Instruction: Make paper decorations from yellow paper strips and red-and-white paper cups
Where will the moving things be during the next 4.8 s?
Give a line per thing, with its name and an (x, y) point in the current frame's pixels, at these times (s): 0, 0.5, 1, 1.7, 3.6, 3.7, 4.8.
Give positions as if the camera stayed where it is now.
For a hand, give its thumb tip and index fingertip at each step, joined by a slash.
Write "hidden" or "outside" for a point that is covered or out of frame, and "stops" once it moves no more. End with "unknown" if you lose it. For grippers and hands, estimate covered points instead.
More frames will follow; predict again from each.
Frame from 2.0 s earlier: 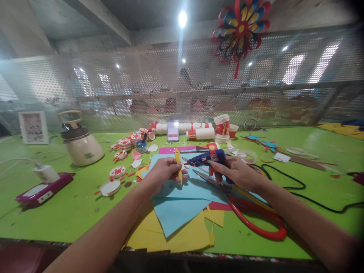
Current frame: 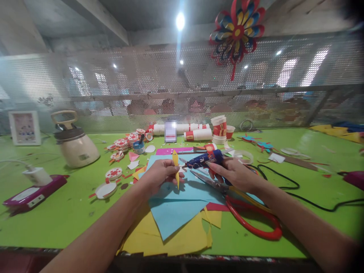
pointed yellow paper strip: (176, 167) (176, 167) (177, 167) (174, 166) hidden (45, 96) (187, 174)
right hand: (208, 164)/(214, 179) (207, 165)/(216, 182) (208, 164)/(215, 180) (212, 160)/(215, 174) (208, 150)/(206, 150) (204, 151)/(202, 154) (189, 166)/(192, 170)

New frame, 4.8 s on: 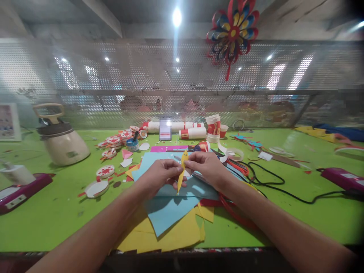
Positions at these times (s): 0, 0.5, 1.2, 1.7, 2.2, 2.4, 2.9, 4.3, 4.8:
left hand: (188, 169)/(184, 173) (185, 167)/(182, 172) (186, 169)/(182, 173) (187, 170)/(181, 172) (188, 173)/(181, 172) (189, 174)/(180, 172) (186, 174)/(180, 173) stops

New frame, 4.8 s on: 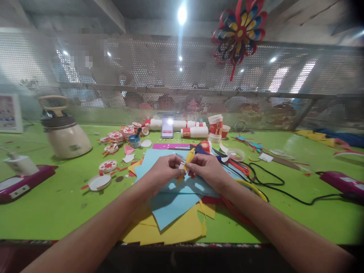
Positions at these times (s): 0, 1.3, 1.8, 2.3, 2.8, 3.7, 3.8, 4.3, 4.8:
left hand: (188, 172)/(186, 166) (190, 169)/(187, 169) (189, 170)/(186, 169) (190, 170)/(186, 169) (190, 168)/(186, 168) (188, 169)/(184, 165) (188, 168)/(183, 164) (188, 168)/(187, 163) (188, 165)/(187, 162)
right hand: (185, 164)/(189, 169) (185, 164)/(188, 166) (185, 164)/(187, 166) (185, 164)/(189, 168) (186, 162)/(187, 161) (187, 162)/(186, 159) (187, 162)/(186, 160) (186, 163)/(188, 168) (186, 162)/(189, 168)

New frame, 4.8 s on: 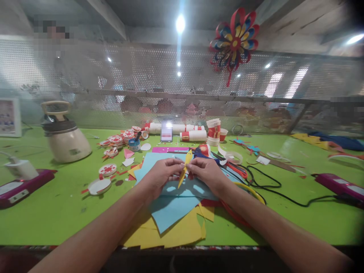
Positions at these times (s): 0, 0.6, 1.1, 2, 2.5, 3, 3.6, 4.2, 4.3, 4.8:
pointed yellow paper strip: (185, 168) (186, 168) (184, 170) (186, 167) (184, 169) (184, 170) (190, 159) (186, 166) stops
white paper cup disc with red tabs: (100, 186) (100, 186) (100, 186) (100, 186) (100, 186) (101, 188) (173, 174) (173, 176) (173, 177) (174, 171)
left hand: (187, 168)/(186, 165) (183, 164)/(186, 169) (187, 172)/(182, 170) (138, 136)/(137, 138) (92, 185)/(94, 168) (106, 187)/(102, 169) (175, 176)/(174, 157) (167, 171)/(165, 175) (166, 175)/(165, 176) (165, 169)/(166, 169)
right hand: (186, 165)/(188, 171) (186, 165)/(189, 171) (185, 166)/(187, 172) (188, 164)/(190, 170) (186, 167)/(189, 173) (186, 168)/(189, 173) (193, 160)/(194, 163) (188, 164)/(191, 168) stops

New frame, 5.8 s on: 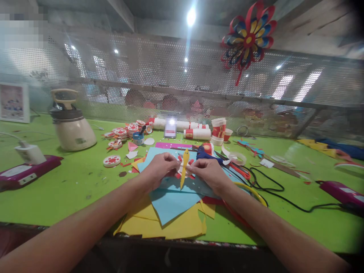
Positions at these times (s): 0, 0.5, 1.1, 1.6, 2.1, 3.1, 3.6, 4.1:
pointed yellow paper strip: (184, 168) (184, 169) (185, 170) (184, 171) (183, 169) (170, 157) (130, 156) (112, 174)
white paper cup disc with red tabs: (182, 169) (183, 169) (184, 170) (183, 171) (182, 169) (170, 158) (132, 160) (113, 175)
left hand: (183, 165)/(177, 164) (183, 166)/(179, 164) (183, 168)/(178, 162) (182, 170)/(178, 159) (180, 169)/(177, 158) (167, 158)/(164, 149) (131, 159)/(125, 150) (112, 175)/(109, 166)
right hand: (186, 166)/(190, 173) (188, 167)/(192, 173) (189, 168)/(194, 173) (189, 170)/(192, 174) (189, 166)/(194, 169) (192, 162)/(191, 161) (193, 165)/(189, 163) (192, 167)/(188, 165)

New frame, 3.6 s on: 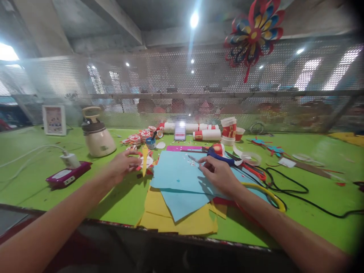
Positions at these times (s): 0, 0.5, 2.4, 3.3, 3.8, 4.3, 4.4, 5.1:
pointed yellow paper strip: (144, 160) (130, 176) (186, 170) (187, 161) (184, 161) (186, 163) (186, 163) (189, 159)
white paper cup disc with red tabs: (146, 163) (131, 176) (186, 172) (188, 162) (184, 162) (186, 165) (187, 165) (189, 159)
paper cup base with red flower pattern: (130, 164) (130, 164) (136, 138) (201, 160) (202, 156) (202, 157) (204, 155) (206, 155)
left hand: (145, 162)/(140, 155) (130, 176)/(128, 169) (183, 160)/(183, 161) (185, 164)/(183, 163) (183, 164)/(177, 165) (186, 164)/(184, 165) (186, 165)/(183, 166) (182, 157)/(185, 158)
right hand: (201, 167)/(198, 165) (201, 168)/(197, 167) (133, 144)/(131, 137) (199, 163)/(195, 153) (203, 162)/(199, 146) (199, 166)/(198, 151) (201, 164)/(199, 150) (204, 163)/(200, 149)

